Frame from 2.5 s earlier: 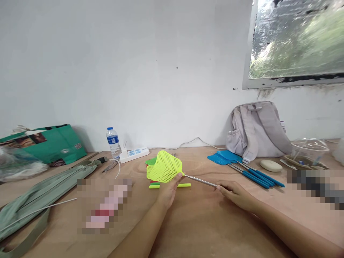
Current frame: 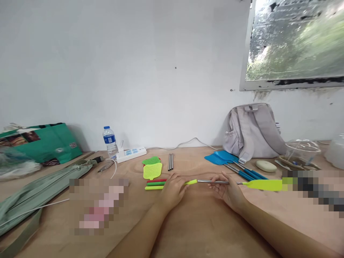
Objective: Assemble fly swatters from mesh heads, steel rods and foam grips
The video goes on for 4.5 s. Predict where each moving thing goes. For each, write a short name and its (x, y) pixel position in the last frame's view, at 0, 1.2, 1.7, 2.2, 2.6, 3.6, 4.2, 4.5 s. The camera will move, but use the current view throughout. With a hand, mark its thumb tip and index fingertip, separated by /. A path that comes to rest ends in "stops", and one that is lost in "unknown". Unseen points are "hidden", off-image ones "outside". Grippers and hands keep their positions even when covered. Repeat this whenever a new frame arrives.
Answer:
yellow-green mesh swatter head: (267, 185) (258, 177) (240, 172) (236, 177) (234, 180) (206, 149) (169, 166) (165, 163)
telescopic steel rod: (219, 182) (221, 186) (213, 183) (215, 187) (218, 190) (209, 172) (192, 182) (188, 179)
yellow-green foam grip: (189, 183) (197, 193) (197, 190) (201, 194) (211, 197) (213, 201) (205, 192) hidden
left hand: (188, 185)/(192, 182) (199, 195)/(202, 193) (197, 193)/(199, 193) (203, 197)/(202, 197) (210, 203)/(207, 203) (194, 184)/(190, 181) (185, 174)/(187, 174) (180, 170)/(182, 172)
right hand: (222, 171)/(215, 181) (214, 182)/(212, 185) (216, 175)/(219, 179) unknown

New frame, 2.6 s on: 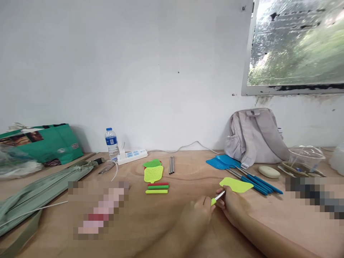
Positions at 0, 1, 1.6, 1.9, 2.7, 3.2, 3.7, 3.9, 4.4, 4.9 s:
yellow-green mesh swatter head: (236, 185) (208, 153) (171, 169) (167, 166) (137, 168) (113, 166) (97, 169) (95, 171) (88, 172) (91, 172)
telescopic steel rod: (220, 196) (211, 176) (194, 186) (190, 183) (176, 186) (169, 183) (165, 177) (168, 176) (174, 174) (178, 174)
yellow-green foam grip: (213, 202) (216, 206) (207, 197) hidden hidden hidden hidden hidden hidden hidden
left hand: (212, 208)/(208, 209) (196, 188)/(192, 185) (187, 178)/(188, 178) (182, 174)/(183, 175) (171, 175)/(177, 188) (151, 167)/(153, 181) (139, 164)/(140, 176) (137, 165)/(137, 176) (129, 164)/(131, 176) (128, 164)/(132, 177)
right hand: (220, 185)/(219, 192) (205, 183)/(208, 194) (197, 193)/(193, 195) (197, 190)/(200, 201) (196, 198)/(194, 198) (201, 195)/(199, 199) (213, 186)/(214, 187) (222, 182)/(224, 184) (236, 177)/(239, 180) (240, 177)/(245, 181)

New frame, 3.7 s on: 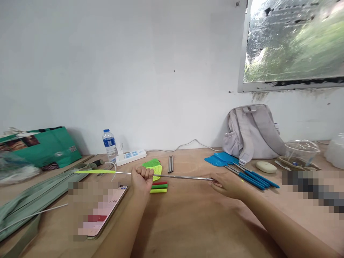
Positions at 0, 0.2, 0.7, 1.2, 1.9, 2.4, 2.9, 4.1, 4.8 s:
yellow-green mesh swatter head: (95, 172) (93, 174) (86, 175) (89, 175) (123, 166) (122, 170) (114, 166) (115, 171) (148, 177)
telescopic steel rod: (164, 176) (167, 175) (173, 173) (177, 173) (203, 168) (205, 173) (201, 171) (194, 173) (188, 180)
yellow-green foam grip: hidden hidden hidden hidden (272, 171) (280, 175) (278, 174) (259, 175) (216, 183)
left hand: (137, 165)/(138, 177) (136, 165)/(136, 177) (127, 165)/(130, 177) (126, 165)/(130, 178) (119, 167)/(125, 162) (118, 171)/(116, 166) (111, 165)/(105, 160) (112, 170)/(106, 166) (145, 176)/(140, 170)
right hand: (212, 183)/(213, 185) (220, 179)/(222, 181) (234, 174)/(238, 177) (238, 174)/(243, 177) (262, 170)/(268, 174) (270, 174)/(277, 179) (273, 174)/(277, 178) (253, 175)/(255, 178) (216, 185)/(216, 188)

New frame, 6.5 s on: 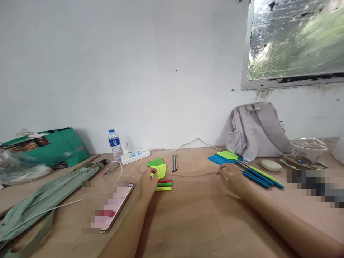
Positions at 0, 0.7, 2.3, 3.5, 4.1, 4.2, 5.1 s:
yellow-green mesh swatter head: (159, 171) (157, 172) (159, 173) (153, 160) (157, 160) (162, 159) (163, 168)
telescopic steel rod: (176, 163) (176, 163) hidden (207, 171) (196, 183) (194, 185) (196, 182)
left hand: (155, 174)/(157, 172) (155, 175)/(144, 173) (152, 177)/(148, 172) (151, 167)/(150, 166) (156, 169)/(156, 169) (160, 169)/(159, 169) (171, 174)/(168, 169)
right hand: (215, 176)/(213, 173) (180, 174)/(175, 170) unknown

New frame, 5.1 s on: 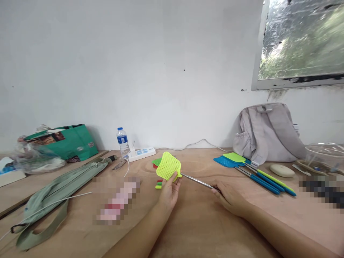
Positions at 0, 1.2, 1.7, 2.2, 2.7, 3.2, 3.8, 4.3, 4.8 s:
yellow-green mesh swatter head: (168, 166) (165, 168) (166, 167) (168, 165) (168, 168) (168, 168) (171, 173) (170, 168) (172, 168)
telescopic steel rod: (200, 183) (197, 182) (199, 182) (202, 182) (203, 181) (207, 187) (207, 188) (203, 186) (200, 188)
left hand: (176, 173)/(173, 168) (175, 172)/(170, 166) (176, 171)/(174, 167) (177, 172)/(175, 170) (178, 174)/(175, 171) (181, 174)/(178, 171) (187, 181)/(186, 177) (185, 176)/(184, 177) (186, 198)/(183, 183)
right hand: (213, 191)/(209, 190) (210, 189)/(210, 194) (211, 190)/(211, 194) (213, 186)/(213, 191) (214, 184)/(215, 193) (213, 192)/(215, 195) (214, 192)/(218, 203) (210, 187)/(214, 201) (208, 196)/(207, 201)

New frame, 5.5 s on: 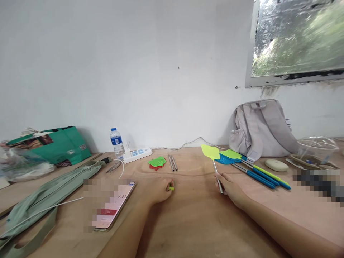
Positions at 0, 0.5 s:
yellow-green mesh swatter head: (211, 152) (247, 159)
yellow-green foam grip: (170, 188) (192, 193)
left hand: (169, 191)/(172, 192) (194, 194)/(196, 196)
right hand: (215, 172)/(217, 179) (213, 181)/(215, 179)

